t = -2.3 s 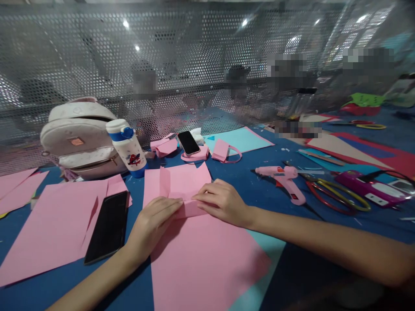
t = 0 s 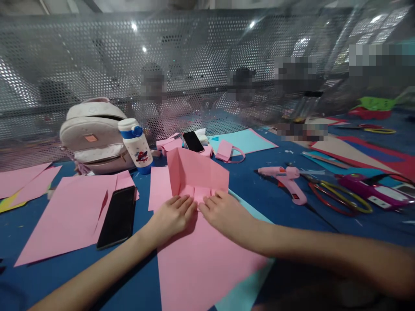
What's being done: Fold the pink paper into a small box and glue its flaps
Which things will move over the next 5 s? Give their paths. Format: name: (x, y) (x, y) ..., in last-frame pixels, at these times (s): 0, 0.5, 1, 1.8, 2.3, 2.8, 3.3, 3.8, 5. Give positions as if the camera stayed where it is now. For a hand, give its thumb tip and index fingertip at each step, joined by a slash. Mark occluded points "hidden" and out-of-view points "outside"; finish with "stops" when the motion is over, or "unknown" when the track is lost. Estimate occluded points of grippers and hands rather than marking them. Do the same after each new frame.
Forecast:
folded pink paper box: (196, 183) (198, 176) (195, 174) (194, 180) (192, 181) (188, 180) (190, 181) stops
left hand: (190, 210)/(195, 204) (187, 207)/(196, 202) (186, 207)/(194, 203) (187, 204)/(186, 207) (187, 196)/(183, 197) (180, 193)/(182, 190) (181, 187)/(181, 189) (182, 190)/(182, 192) (183, 193)/(184, 196)
right hand: (207, 210)/(205, 208) (200, 190)/(200, 188) (206, 190)/(202, 190) (208, 199)/(206, 203) (206, 191)/(204, 193) (198, 191)/(196, 193) (188, 190)/(185, 193) (187, 188)/(184, 191) (187, 188)/(188, 190)

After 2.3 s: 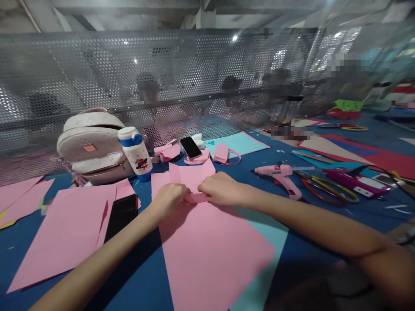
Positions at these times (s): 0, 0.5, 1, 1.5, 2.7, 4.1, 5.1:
left hand: (190, 201)/(186, 202) (183, 197)/(184, 195) (184, 192)/(184, 194) (185, 195)/(185, 196) (186, 197)/(187, 200) (186, 199)/(187, 202) (188, 192)/(188, 195)
right hand: (208, 194)/(206, 196) (200, 195)/(199, 197) (191, 194)/(188, 198) (190, 192)/(187, 195) (190, 192)/(191, 194) (191, 193)/(191, 195) (195, 186)/(194, 188)

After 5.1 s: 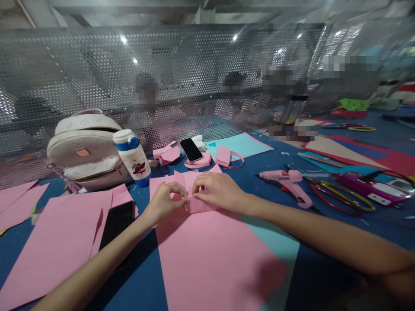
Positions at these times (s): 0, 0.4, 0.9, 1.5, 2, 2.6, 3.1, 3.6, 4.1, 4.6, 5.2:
folded pink paper box: (196, 194) (204, 197) (213, 208) (214, 207) (207, 212) (204, 210) (203, 211) (203, 212) (201, 209) stops
left hand: (189, 200)/(188, 203) (185, 187)/(187, 188) (187, 188)/(190, 188) (198, 212)/(211, 205) (198, 218)/(200, 206) (198, 223)/(201, 213) (205, 231)/(201, 209) (203, 231)/(202, 212) (200, 225)/(201, 216) (199, 224)/(203, 222) (201, 223)/(204, 220)
right hand: (196, 193)/(194, 196) (193, 191)/(186, 188) (194, 198)/(194, 198) (202, 181)/(196, 183) (214, 222)/(205, 206) (217, 225)/(205, 208) (216, 226)/(204, 209) (217, 224)/(205, 210) (219, 217)/(207, 212) (219, 217)/(209, 215) (219, 217)/(210, 215)

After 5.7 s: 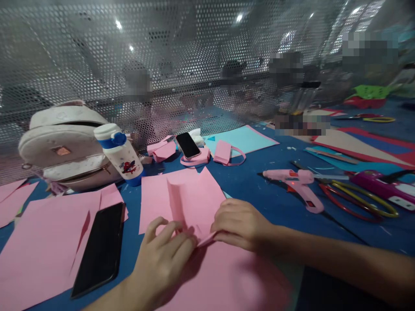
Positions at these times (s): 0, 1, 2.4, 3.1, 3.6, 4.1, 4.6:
folded pink paper box: (194, 212) (198, 213) (201, 253) (199, 305) (198, 303) (204, 309) (202, 306)
left hand: (198, 241)/(196, 242) (196, 249)/(204, 244) (162, 213)/(167, 225) (166, 236)/(173, 243) (158, 241)/(155, 241) (166, 238)/(166, 241) (172, 234)/(169, 239)
right hand: (215, 234)/(212, 233) (204, 219)/(203, 221) (197, 216)/(196, 218) (196, 229)/(197, 225) (200, 242)/(201, 231) (224, 256)/(219, 233) (226, 263)/(222, 239)

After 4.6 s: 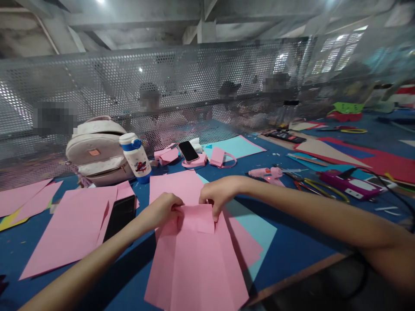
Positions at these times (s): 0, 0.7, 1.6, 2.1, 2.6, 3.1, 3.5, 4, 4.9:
folded pink paper box: (196, 257) (204, 258) (204, 256) (179, 220) (177, 199) (180, 185) (184, 188) (181, 191) (178, 184)
right hand: (214, 227)/(213, 215) (211, 217)/(202, 210) (210, 211)/(206, 208) (204, 200)/(187, 186) (204, 200)/(193, 196) (203, 212)/(196, 210) (196, 209)/(194, 211) (197, 213)/(189, 211) (181, 199)/(180, 198)

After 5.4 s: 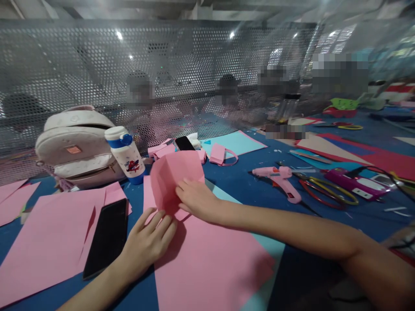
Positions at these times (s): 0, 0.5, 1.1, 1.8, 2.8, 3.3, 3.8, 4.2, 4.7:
folded pink paper box: (175, 184) (178, 186) (176, 186) (181, 185) (183, 189) (185, 192) (186, 192) (187, 195) (180, 188)
left hand: (170, 224)/(177, 222) (169, 226)/(176, 224) (169, 228)/(176, 224) (170, 226)/(178, 220) (173, 232)/(181, 226) (173, 234)/(179, 230) (171, 233)/(177, 232) (172, 232)/(176, 233) (170, 223)/(176, 216)
right hand: (178, 203)/(180, 195) (182, 201)/(180, 203) (185, 200)/(180, 199) (180, 203)/(183, 199) (189, 208)/(186, 211) (189, 211)/(186, 214) (186, 214)/(184, 215) (197, 232)/(191, 229) (189, 214)/(186, 217)

